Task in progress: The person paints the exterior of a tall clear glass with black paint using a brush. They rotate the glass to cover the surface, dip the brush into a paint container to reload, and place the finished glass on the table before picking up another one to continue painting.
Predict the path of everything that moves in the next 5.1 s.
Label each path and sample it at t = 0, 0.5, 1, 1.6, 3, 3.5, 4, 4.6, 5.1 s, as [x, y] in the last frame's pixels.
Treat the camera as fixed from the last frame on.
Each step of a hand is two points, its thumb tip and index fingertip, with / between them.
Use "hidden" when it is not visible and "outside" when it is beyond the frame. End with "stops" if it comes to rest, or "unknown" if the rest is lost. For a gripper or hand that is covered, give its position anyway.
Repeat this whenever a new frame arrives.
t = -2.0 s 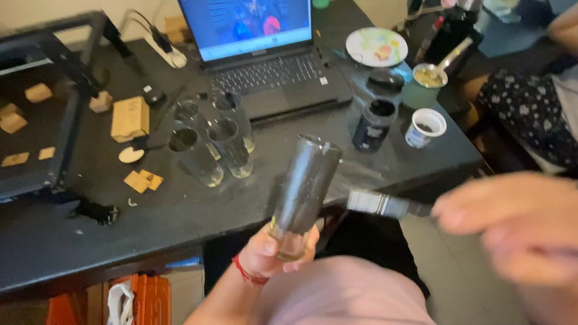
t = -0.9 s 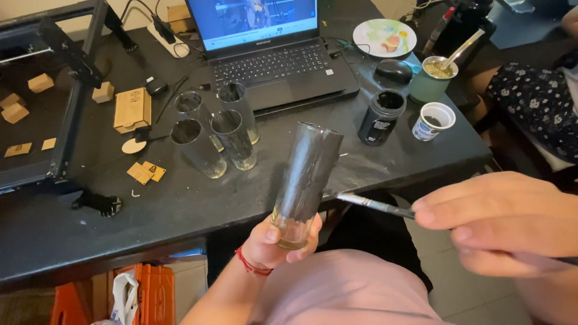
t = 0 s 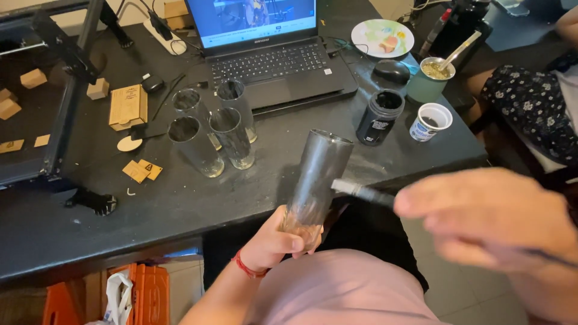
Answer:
tall glass with black paint: [316, 190] [315, 183] [321, 175] [319, 175] [322, 179] [320, 174] stops
black-handled paintbrush: [433, 215] [431, 199] [439, 174] [436, 186] [446, 167] [414, 181] [434, 171] [426, 201] [410, 234]
left hand: [306, 245]/[292, 250] [314, 238]/[289, 242] [318, 229]/[302, 222] [318, 229]/[301, 229] [319, 233]/[297, 230] [321, 225]/[297, 222] [318, 224]/[293, 221] [317, 224]/[293, 220] [315, 214]/[288, 206]
right hand: [449, 221]/[421, 214] [437, 218]/[430, 209] [423, 175]/[423, 171] [454, 197]/[454, 183] [459, 188]/[455, 174] [412, 190]/[412, 188] [436, 185]/[444, 195] [438, 223]/[435, 227] [418, 261]/[415, 253]

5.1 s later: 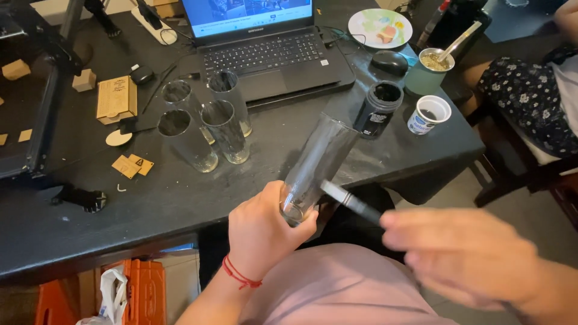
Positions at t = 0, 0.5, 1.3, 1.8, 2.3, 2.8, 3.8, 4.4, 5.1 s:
tall glass with black paint: [317, 169] [313, 169] [313, 178] [313, 181] [312, 179] [310, 174] [307, 165] [305, 162] [304, 161]
black-handled paintbrush: [406, 233] [446, 177] [462, 170] [480, 160] [464, 165] [436, 202] [400, 240] [387, 228] [373, 247]
left hand: [308, 211]/[281, 204] [307, 220]/[283, 216] [306, 233]/[282, 225] [304, 239]/[283, 227] [306, 237]/[280, 230] [302, 231]/[275, 229] [297, 227]/[273, 233] [304, 219]/[280, 217] [305, 215]/[279, 211]
right hand: [414, 261]/[411, 253] [445, 205]/[445, 200] [491, 183]/[499, 185] [504, 185]/[512, 183] [492, 192]/[495, 192] [451, 234]/[446, 227] [411, 265]/[415, 267] [391, 250]/[396, 252] [374, 269]/[380, 264]

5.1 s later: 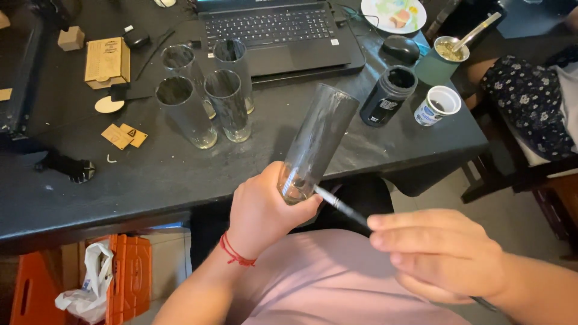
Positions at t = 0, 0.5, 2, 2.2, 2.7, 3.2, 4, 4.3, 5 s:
tall glass with black paint: [317, 144] [322, 144] [328, 144] [328, 142] [336, 147] [327, 144] [324, 146] stops
black-handled paintbrush: [390, 237] [431, 201] [418, 162] [408, 168] [431, 169] [423, 190] [448, 169] [412, 213] [488, 152]
left hand: [314, 199]/[287, 194] [313, 192]/[285, 183] [305, 185]/[285, 174] [307, 185]/[286, 173] [312, 187]/[288, 180] [298, 182]/[283, 176] [297, 181]/[280, 184] [298, 179]/[280, 179] [302, 186]/[284, 175]
right hand: [389, 259]/[398, 254] [434, 227]/[410, 209] [421, 173]/[430, 179] [418, 182]/[423, 191] [431, 182]/[434, 194] [436, 208]/[428, 210] [481, 189]/[473, 176] [434, 234]/[427, 225] [512, 170]/[495, 157]

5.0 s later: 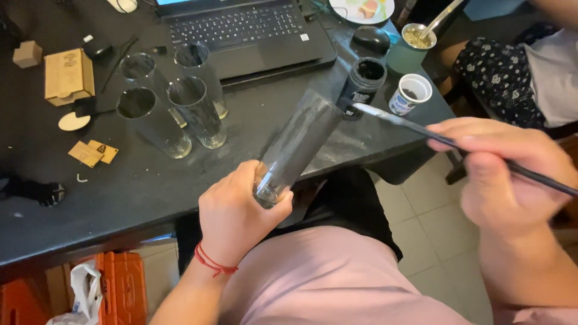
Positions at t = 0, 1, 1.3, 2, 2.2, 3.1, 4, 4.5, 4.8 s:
tall glass with black paint: [294, 147] [284, 119] [279, 117] [286, 115] [284, 117] [288, 117] [289, 118] stops
black-handled paintbrush: [452, 143] [366, 217] [395, 176] [383, 171] [441, 122] [343, 199] [347, 204] [374, 174] [411, 135]
left hand: [279, 190]/[260, 180] [259, 164]/[240, 155] [255, 163]/[238, 155] [255, 158]/[239, 148] [254, 158]/[239, 151] [262, 159]/[244, 157] [260, 157]/[243, 160] [262, 160]/[243, 158] [267, 165]/[248, 156]
right hand: [473, 159]/[459, 147] [386, 240]/[376, 220] [407, 192]/[392, 177] [401, 173]/[387, 171] [468, 118]/[457, 119] [356, 219]/[353, 208] [361, 212]/[354, 202] [385, 188]/[378, 190] [439, 153]/[431, 140]

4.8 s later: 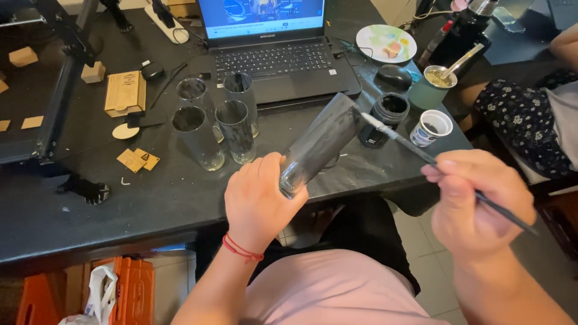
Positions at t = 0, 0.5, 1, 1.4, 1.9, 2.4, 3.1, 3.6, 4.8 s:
tall glass with black paint: [319, 144] [317, 148] [282, 149] [292, 153] [310, 148] [286, 157] [290, 159] [293, 163] [300, 164]
black-handled paintbrush: [433, 162] [522, 145] [509, 180] [439, 215] [452, 162] [440, 186] [409, 248] [429, 208] [412, 193]
left hand: [297, 182]/[280, 172] [299, 207]/[315, 206] [242, 204]/[298, 223] [256, 210]/[304, 227] [290, 204]/[324, 215] [246, 211]/[299, 233] [251, 214]/[300, 238] [246, 214]/[302, 240] [260, 219]/[308, 242]
right hand: [459, 179]/[451, 168] [570, 207]/[528, 186] [532, 246]/[492, 219] [472, 256]/[457, 225] [507, 207]/[477, 174] [515, 235]/[483, 199] [437, 251]/[421, 235] [503, 252]/[465, 220] [452, 203]/[427, 188]

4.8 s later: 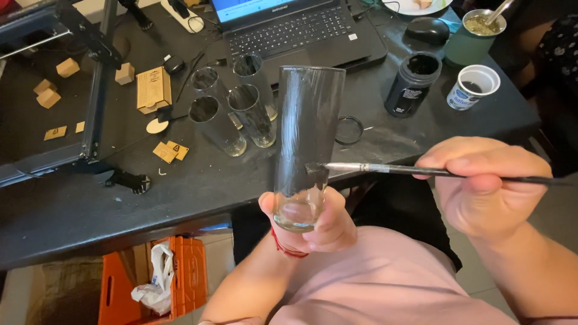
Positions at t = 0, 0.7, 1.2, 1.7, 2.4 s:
tall glass with black paint: [305, 148] [311, 154] [312, 159] [318, 163] [325, 166]
black-handled paintbrush: [433, 172] [481, 109] [507, 102] [505, 71] [515, 67]
left hand: [268, 207]/[319, 228] [271, 204]/[320, 235] [274, 203]/[322, 237] [275, 204]/[327, 240] [279, 211]/[330, 245]
right hand: [482, 180]/[453, 163] outside/[543, 112] outside/[559, 80] [575, 64]/outside [572, 49]/[563, 35]

